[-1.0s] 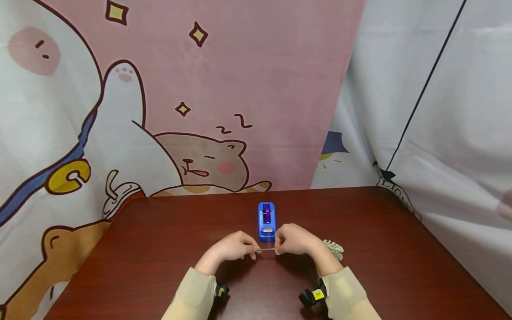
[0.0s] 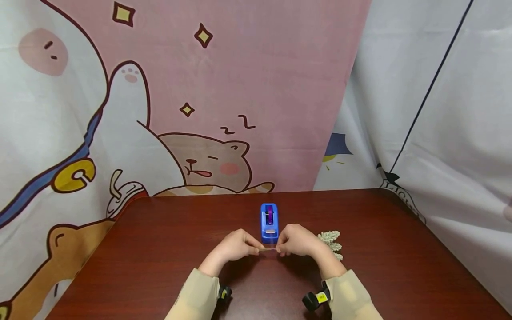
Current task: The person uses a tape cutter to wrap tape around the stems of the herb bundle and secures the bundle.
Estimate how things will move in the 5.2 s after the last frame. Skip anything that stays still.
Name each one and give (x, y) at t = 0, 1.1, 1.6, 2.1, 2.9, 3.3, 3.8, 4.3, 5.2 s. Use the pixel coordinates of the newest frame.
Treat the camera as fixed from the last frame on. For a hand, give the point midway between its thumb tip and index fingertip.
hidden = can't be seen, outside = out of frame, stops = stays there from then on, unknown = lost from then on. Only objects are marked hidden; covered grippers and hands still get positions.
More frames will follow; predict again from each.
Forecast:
left hand: (267, 252) (266, 251) (266, 249) (266, 247) (265, 246) (265, 246) (265, 245) (265, 244) (263, 240)
right hand: (284, 252) (283, 248) (283, 246) (283, 247) (283, 247) (283, 246) (282, 244) stops

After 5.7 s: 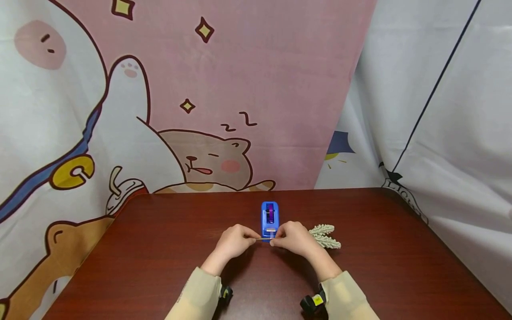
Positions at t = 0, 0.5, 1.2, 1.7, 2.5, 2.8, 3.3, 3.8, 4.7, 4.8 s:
left hand: (263, 241) (263, 241) (265, 221) (271, 211) (271, 212) (271, 212) (270, 212) (268, 215) (268, 238) (269, 238)

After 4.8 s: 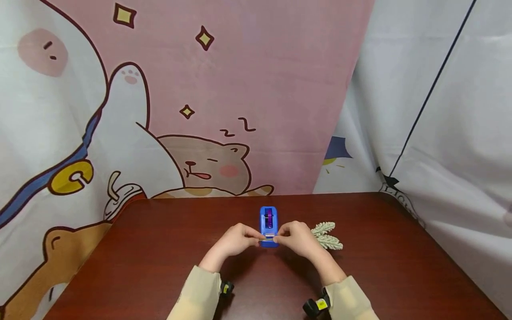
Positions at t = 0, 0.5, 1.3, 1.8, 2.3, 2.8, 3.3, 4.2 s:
left hand: (268, 242) (266, 242) (266, 242) (267, 238) (267, 238) (267, 238) (267, 239) (254, 252)
right hand: (282, 241) (280, 243) (282, 247) (279, 241) (278, 239) (280, 237) (281, 240) (282, 251)

